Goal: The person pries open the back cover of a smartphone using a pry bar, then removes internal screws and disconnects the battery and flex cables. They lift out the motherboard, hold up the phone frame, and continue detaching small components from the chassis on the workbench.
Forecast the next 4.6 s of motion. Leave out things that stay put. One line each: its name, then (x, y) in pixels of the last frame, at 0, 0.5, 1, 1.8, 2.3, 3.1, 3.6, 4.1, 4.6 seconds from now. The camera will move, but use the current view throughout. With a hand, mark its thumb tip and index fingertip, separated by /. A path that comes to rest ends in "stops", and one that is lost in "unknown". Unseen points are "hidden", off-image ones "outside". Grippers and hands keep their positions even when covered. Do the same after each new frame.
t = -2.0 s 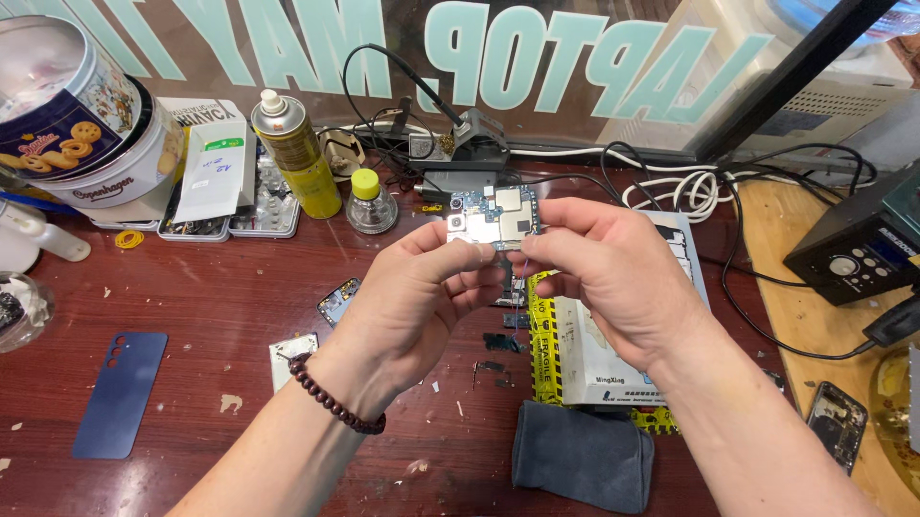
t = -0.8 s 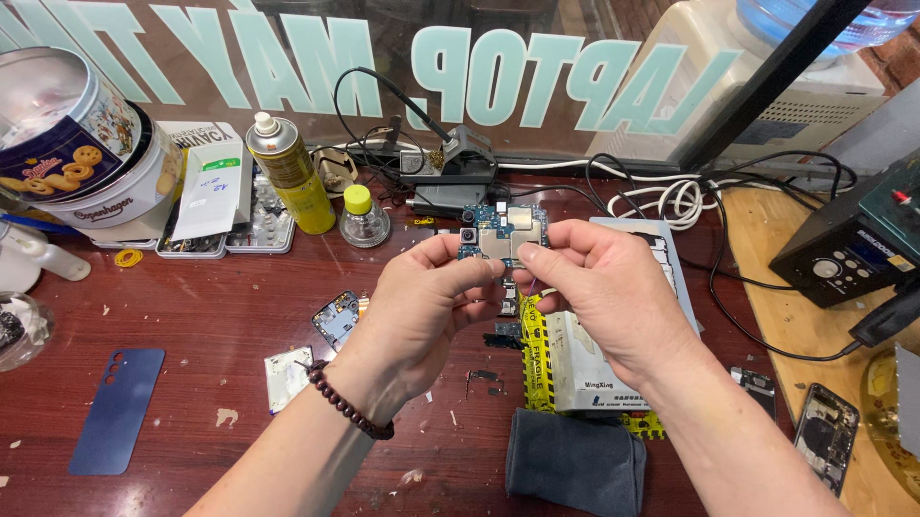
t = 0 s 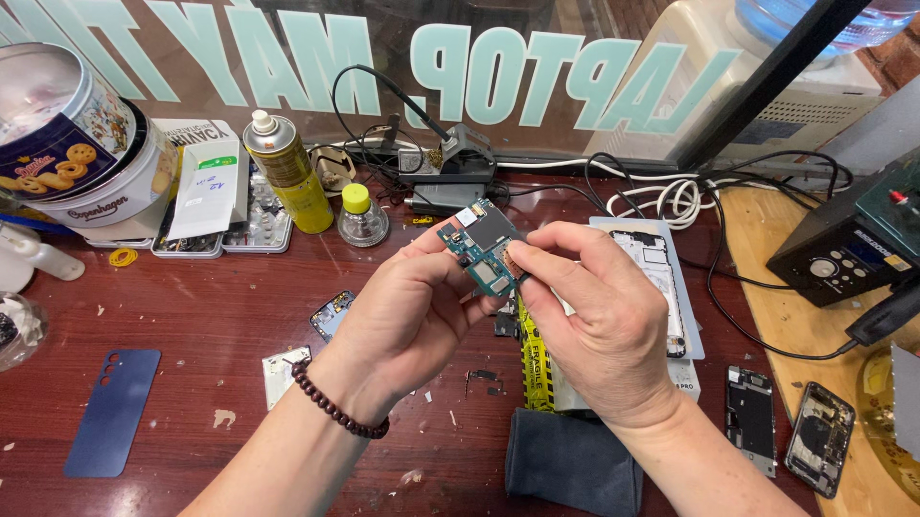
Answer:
blue phone motherboard with metal shields: (484, 247) (485, 248) (554, 189) (613, 174) (588, 193) (547, 219) (536, 228) (526, 236) (560, 233)
small blue charging board: hidden hidden (525, 334) (520, 272) (514, 261) (507, 280) (516, 285) (512, 292) (501, 271)
thin antenna cable: hidden hidden (547, 283) (572, 264) (564, 273) (544, 274) (547, 279) (549, 285) (551, 290)
left hand: (470, 264)/(485, 222) (470, 270)/(482, 227) (514, 342)/(533, 298) (501, 274)/(517, 263) (511, 288)/(514, 251) (527, 287)/(525, 277) (534, 292)/(530, 281) (540, 292)/(536, 287) (512, 284)/(512, 276)
right hand: (524, 282)/(516, 245) (524, 285)/(518, 251) (580, 218)/(574, 221) (634, 202)/(630, 202) (612, 221)/(606, 221) (561, 249)/(542, 253) (557, 254)/(548, 262) (549, 263)/(539, 267) (577, 259)/(575, 262)

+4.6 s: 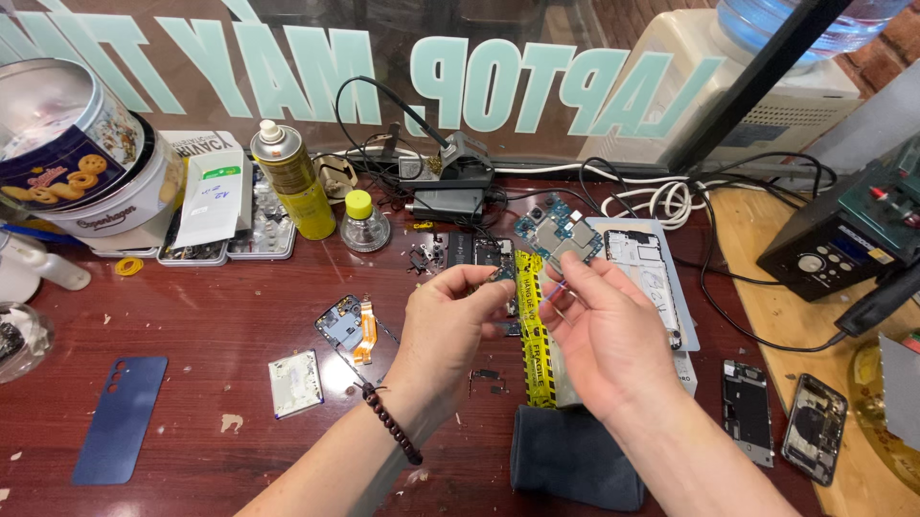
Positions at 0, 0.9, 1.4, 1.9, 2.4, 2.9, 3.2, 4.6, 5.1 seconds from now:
blue phone motherboard with metal shields: (558, 234) (644, 255) (595, 244) (592, 248) (587, 249) (589, 248) (591, 247) (583, 249) (618, 249)
small blue charging board: (502, 273) (611, 362) (627, 340) (627, 342) (607, 342) stops
thin antenna cable: (551, 290) (620, 312) (611, 298) (606, 297) (597, 296) (598, 297) (598, 296) (595, 297) (603, 298)
left hand: (513, 285)/(512, 277) (612, 347)/(602, 336) (628, 348)/(614, 337) (621, 348)/(608, 337) (602, 347)/(598, 333) (601, 349)/(598, 334) (600, 348)/(597, 333) (606, 352)/(597, 336) (582, 347)/(580, 340)
right hand: (575, 259)/(573, 263) (649, 263)/(644, 259) (603, 242)/(602, 239) (595, 249)/(594, 234) (586, 248)/(586, 236) (584, 252)/(587, 237) (583, 251)/(584, 233) (580, 249)/(584, 233) (621, 363)/(617, 331)

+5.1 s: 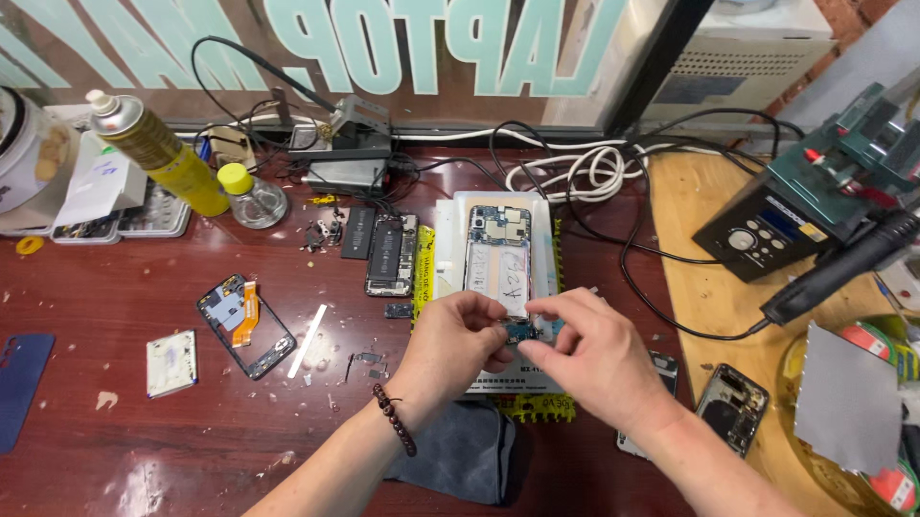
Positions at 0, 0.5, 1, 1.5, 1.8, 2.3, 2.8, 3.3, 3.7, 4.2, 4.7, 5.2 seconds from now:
thin antenna cable: (529, 277) (534, 279) (542, 281) (545, 284) (546, 283) (548, 281) (548, 279) (547, 278) (550, 277) (554, 274) stops
left hand: (500, 329)/(503, 321) (500, 344)/(486, 319) (501, 344)/(494, 326) (505, 341)/(498, 321) (510, 340)/(508, 310) (524, 341)/(530, 309) (525, 336)/(527, 314) (528, 341)/(529, 315) (527, 339)/(534, 314) (532, 340)/(539, 317) stops
right hand: (531, 348)/(532, 314) (519, 346)/(523, 321) (530, 345)/(542, 319) (536, 346)/(545, 329) (558, 317)/(554, 319) (553, 318)/(550, 309) (551, 316)/(550, 312) (550, 316)/(550, 312) (554, 307)/(557, 310) (556, 265)/(563, 268) (562, 248)/(566, 248) (560, 248)/(567, 248)

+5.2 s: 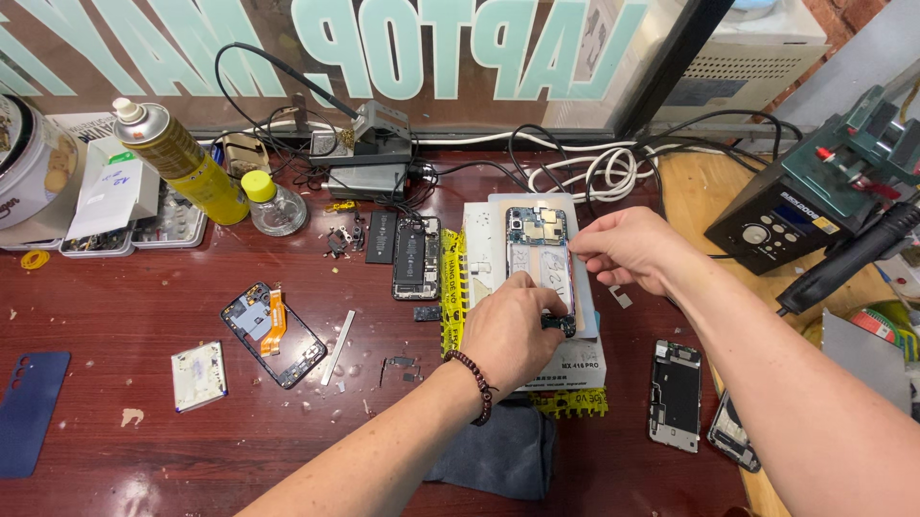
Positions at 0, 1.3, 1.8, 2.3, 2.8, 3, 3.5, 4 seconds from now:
right hand: (571, 247)/(577, 247) (573, 242)/(578, 244) (575, 243)/(575, 245) (572, 243)/(578, 243) (575, 255)/(580, 261) (575, 266)/(580, 271) (576, 301)/(578, 304) (574, 309)/(573, 305)

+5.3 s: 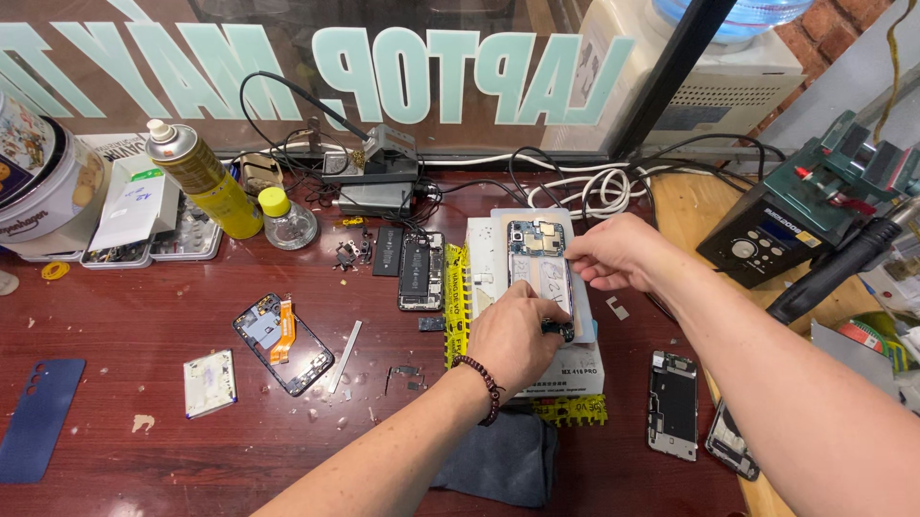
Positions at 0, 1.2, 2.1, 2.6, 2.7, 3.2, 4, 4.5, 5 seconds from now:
small blue charging board: (558, 329) (558, 328) (552, 326) (548, 327) (543, 327) (537, 326) (538, 326) (538, 332) (538, 337)
left hand: (557, 344)/(565, 322) (560, 344)/(566, 324) (552, 342)/(553, 318) (551, 342)/(543, 314) (548, 342)/(537, 309) (524, 311)/(525, 301) (513, 308)/(513, 296) (512, 305)/(506, 266) (514, 312)/(505, 270)
right hand: (567, 253)/(573, 259) (569, 278)/(580, 282) (569, 322)/(576, 323) (560, 317)/(566, 322) (559, 318)/(565, 322) (555, 317)/(561, 322) (560, 321)/(564, 326) (558, 325)/(562, 332) (558, 330)/(562, 334)

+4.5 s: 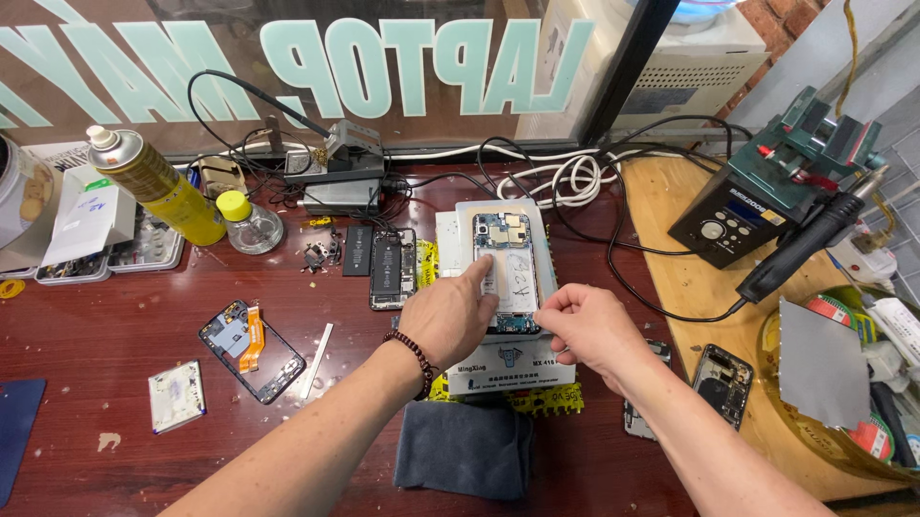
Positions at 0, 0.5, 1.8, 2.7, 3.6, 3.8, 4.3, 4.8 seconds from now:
small blue charging board: (516, 323) (516, 328) (509, 344) stops
left hand: (490, 297)/(482, 259) (491, 304)/(482, 263) (468, 257)/(470, 235) (469, 255)/(472, 237) (467, 252)/(456, 236) (468, 258)/(456, 238) (466, 260)/(455, 238) (490, 279)/(493, 254)
right hand: (537, 316)/(542, 322) (537, 320)/(542, 324) (494, 262)/(497, 226) (493, 263)/(496, 226) (502, 259)/(501, 213) (525, 240)/(514, 219) (529, 231)/(514, 221) (534, 231)/(524, 216)

